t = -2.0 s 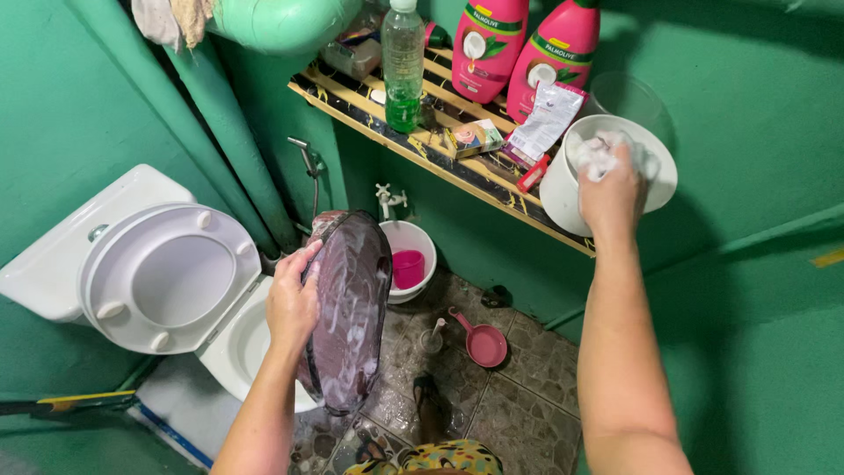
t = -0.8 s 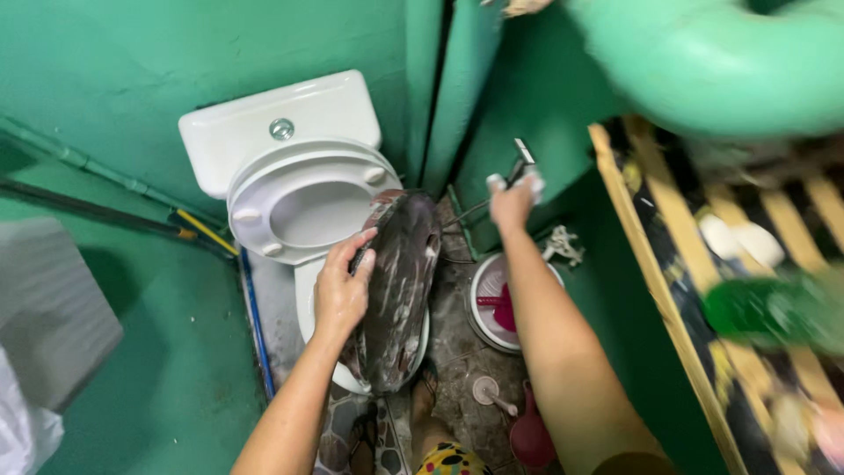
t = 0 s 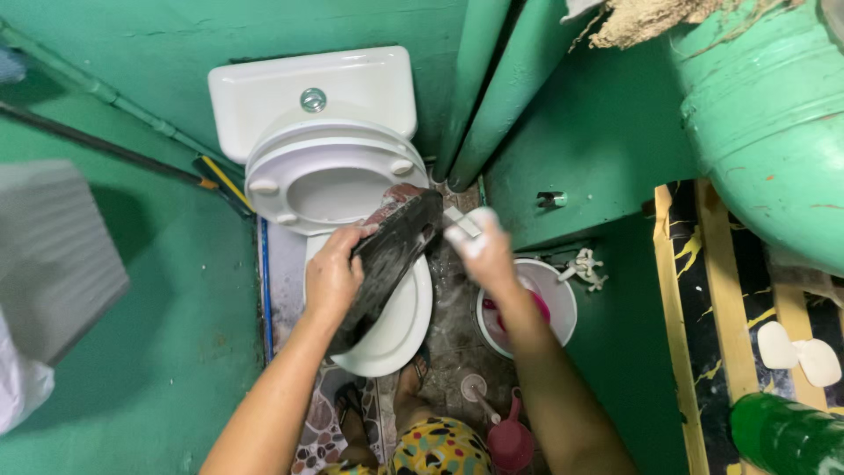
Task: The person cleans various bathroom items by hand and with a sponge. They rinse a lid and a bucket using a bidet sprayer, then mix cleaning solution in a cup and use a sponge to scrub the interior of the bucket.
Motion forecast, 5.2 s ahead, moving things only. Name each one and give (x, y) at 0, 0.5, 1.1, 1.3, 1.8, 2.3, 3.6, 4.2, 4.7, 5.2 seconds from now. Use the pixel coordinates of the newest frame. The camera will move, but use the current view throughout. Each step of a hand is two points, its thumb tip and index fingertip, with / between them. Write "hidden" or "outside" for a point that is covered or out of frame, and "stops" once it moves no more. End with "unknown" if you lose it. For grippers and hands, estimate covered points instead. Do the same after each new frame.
maroon oval lid with black rim: (386, 264) (257, 334) (185, 422) (186, 418) (201, 383) (209, 382) (276, 330) (278, 321) (299, 316) (280, 322)
chrome bidet sprayer: (466, 228) (340, 318) (250, 397) (245, 397) (219, 419) (234, 432) (300, 362) (298, 369) (311, 356) (320, 352)
left hand: (356, 255)/(370, 227) (220, 340)/(245, 301) (151, 403)/(167, 374) (152, 399)/(148, 367) (169, 377)/(154, 340) (172, 373)/(156, 346) (251, 321)/(239, 309) (249, 306)/(238, 287) (286, 312)/(292, 297) (314, 319)/(292, 301)
right hand: (449, 232)/(465, 222) (320, 337)/(340, 308) (231, 417)/(252, 390) (223, 415)/(250, 391) (195, 437)/(223, 416) (210, 450)/(241, 429) (287, 371)/(303, 361) (288, 380)/(298, 367) (301, 367)/(313, 355) (307, 362)/(320, 350)

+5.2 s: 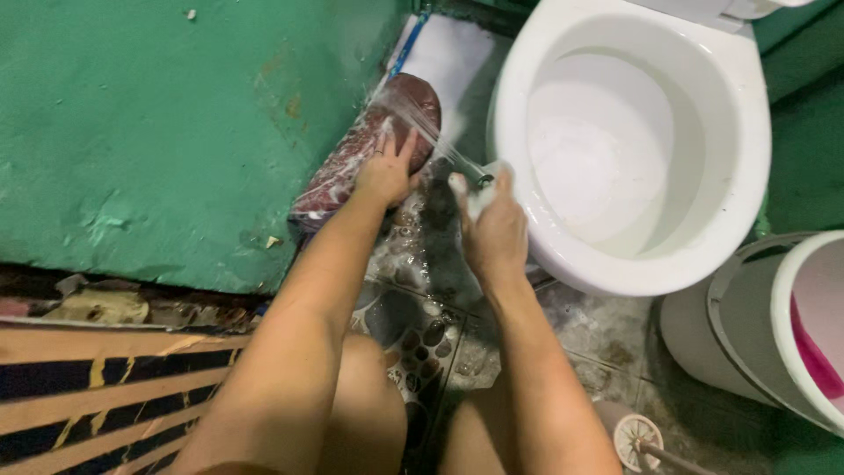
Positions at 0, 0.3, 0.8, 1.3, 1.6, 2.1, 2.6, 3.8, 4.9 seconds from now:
maroon oval lid with black rim: (369, 148) (387, 143) (384, 136) (391, 147) (404, 152) (388, 168) (375, 153) (382, 179) (383, 186)
chrome bidet sprayer: (481, 181) (477, 183) (433, 197) (432, 190) (433, 193) (462, 184) (437, 195) (443, 179) (468, 170)
left hand: (423, 179)/(416, 120) (427, 185)/(372, 141) (388, 189)/(348, 157) (377, 218)/(396, 182) (430, 230)/(423, 197) (405, 221)/(403, 193) (394, 195)/(361, 169) (316, 125)/(304, 110) (330, 145)/(309, 128)
right hand: (455, 179)/(483, 177) (454, 186)/(482, 187) (420, 208)/(443, 188) (414, 199)/(444, 191) (417, 204)/(444, 193) (445, 189)/(474, 187) (423, 205)/(451, 189) (424, 185)/(444, 181) (451, 178)/(476, 174)

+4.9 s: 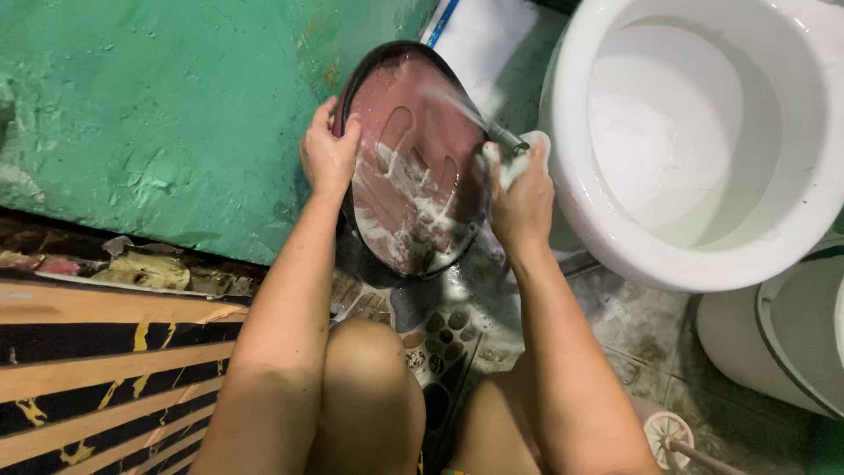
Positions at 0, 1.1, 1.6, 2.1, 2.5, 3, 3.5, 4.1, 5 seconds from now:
maroon oval lid with black rim: (411, 161) (419, 137) (415, 139) (417, 132) (417, 110) (414, 105) (407, 99) (404, 99) (399, 88)
chrome bidet sprayer: (509, 141) (449, 170) (467, 158) (469, 159) (461, 167) (425, 184) (418, 186) (472, 166) (505, 135)
left hand: (356, 118)/(332, 99) (348, 102)/(347, 88) (340, 103)/(336, 88) (337, 98)/(333, 86) (341, 92)/(329, 70) (344, 93)/(331, 69) (344, 94)/(327, 67) stops
right hand: (491, 151)/(518, 145) (430, 184)/(453, 167) (448, 166)/(469, 156) (453, 171)/(476, 164) (443, 176)/(466, 161) (412, 200)/(423, 186) (401, 201)/(422, 185) (455, 175)/(479, 162) (487, 136)/(514, 140)

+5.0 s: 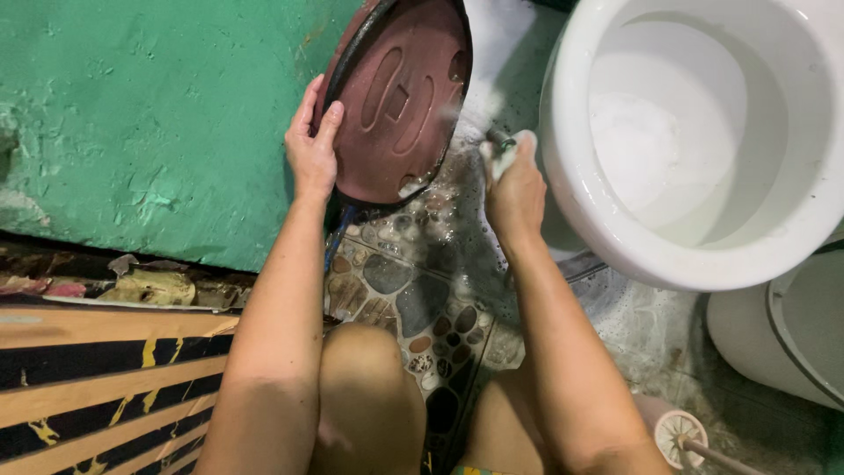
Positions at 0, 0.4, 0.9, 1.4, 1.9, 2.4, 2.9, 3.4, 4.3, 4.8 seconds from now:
maroon oval lid with black rim: (394, 100) (394, 102) (395, 103) (417, 107) (399, 127) (405, 138) (401, 145) (403, 145) (422, 158) (426, 166)
chrome bidet sprayer: (501, 144) (501, 147) (503, 141) (504, 151) (509, 147) (474, 190) (482, 176) (456, 199) (479, 177) (463, 185)
left hand: (339, 106)/(320, 80) (341, 111)/(321, 83) (343, 114)/(323, 87) (392, 120)/(385, 74) (392, 182)/(407, 152) (418, 221)/(419, 181) (412, 228)/(390, 198) (414, 228)/(399, 201) (430, 236)/(388, 191) (424, 242)/(350, 224)
right hand: (484, 145)/(510, 148) (487, 149)/(512, 152) (489, 144)/(511, 147) (483, 159)/(505, 150) (493, 152)/(517, 147) (458, 200)/(479, 189) (466, 185)/(493, 183) (444, 209)/(464, 200) (477, 178)/(481, 180) (458, 208)/(461, 193)

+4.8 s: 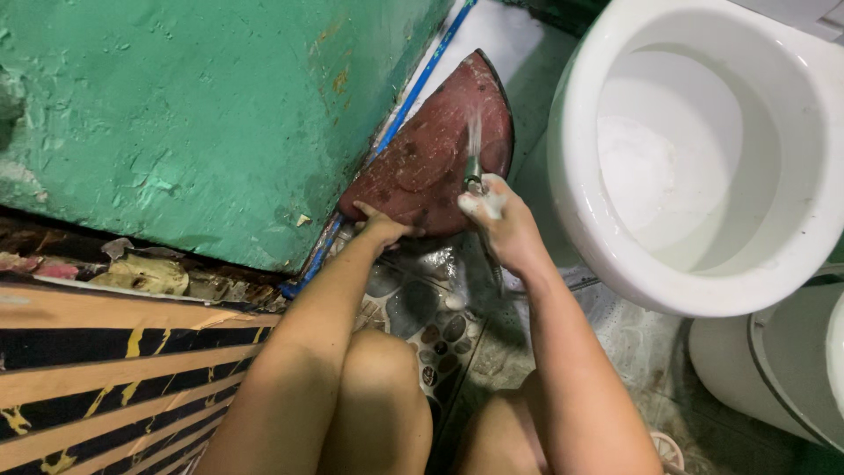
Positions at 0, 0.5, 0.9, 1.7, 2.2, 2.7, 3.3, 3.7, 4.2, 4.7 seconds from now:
maroon oval lid with black rim: (435, 156) (433, 155) (436, 156) (434, 150) (457, 162) (453, 160) (408, 159) (401, 177) (452, 78) (437, 151)
chrome bidet sprayer: (473, 179) (477, 173) (461, 185) (433, 209) (436, 215) (445, 192) (461, 181) (460, 179) (481, 174) (478, 182)
left hand: (422, 232)/(350, 203) (419, 231)/(353, 206) (421, 233)/(354, 206) (421, 217)/(353, 199) (409, 210)/(363, 203) (399, 164)/(364, 151) (385, 136)/(376, 118) (380, 114)/(354, 96) (448, 135)/(449, 110) (499, 188)/(484, 169)
right hand: (465, 201)/(470, 188) (465, 197)/(472, 186) (454, 211)/(458, 198) (438, 236)/(438, 221) (441, 239)/(438, 223) (446, 218)/(443, 210) (458, 208)/(456, 196) (455, 206)/(454, 189) (475, 198)/(473, 182) (479, 207)/(474, 204)

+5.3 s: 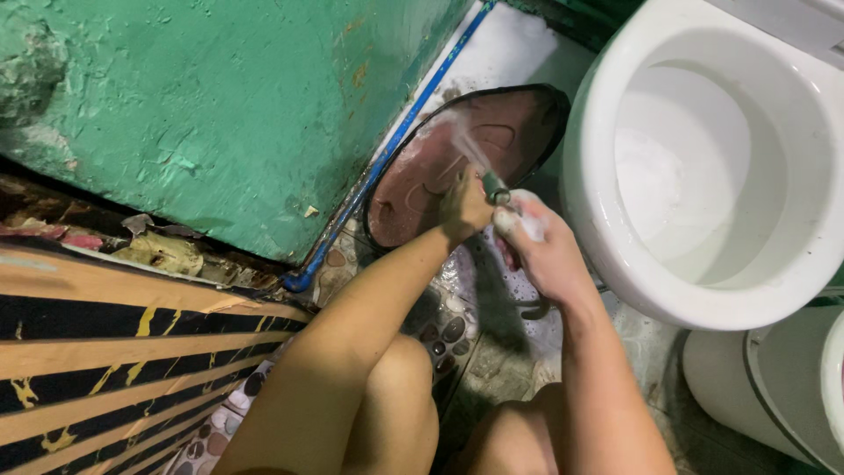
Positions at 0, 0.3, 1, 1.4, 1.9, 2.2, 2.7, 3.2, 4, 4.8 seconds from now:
maroon oval lid with black rim: (459, 158) (458, 160) (462, 161) (453, 158) (478, 102) (467, 116) (433, 95) (433, 98) (431, 89) (395, 162)
chrome bidet sprayer: (496, 191) (493, 186) (464, 223) (490, 185) (479, 185) (490, 169) (457, 185) (450, 187) (457, 213) (669, 341)
left hand: (512, 204)/(480, 170) (506, 201)/(482, 172) (516, 216)/(497, 205) (498, 191)/(491, 185) (471, 144)/(464, 131) (443, 131)/(440, 131) (395, 91)/(377, 113) (396, 95)/(375, 117) (410, 114)/(381, 102) (431, 260)/(451, 239)
right hand: (499, 219)/(494, 213) (495, 212)/(490, 208) (473, 244)/(473, 254) (487, 207)/(494, 187) (480, 218)/(481, 196) (489, 199)/(487, 183) (468, 213)/(466, 188) (464, 218)/(459, 192) (466, 239)/(453, 226) (752, 433)/(626, 374)

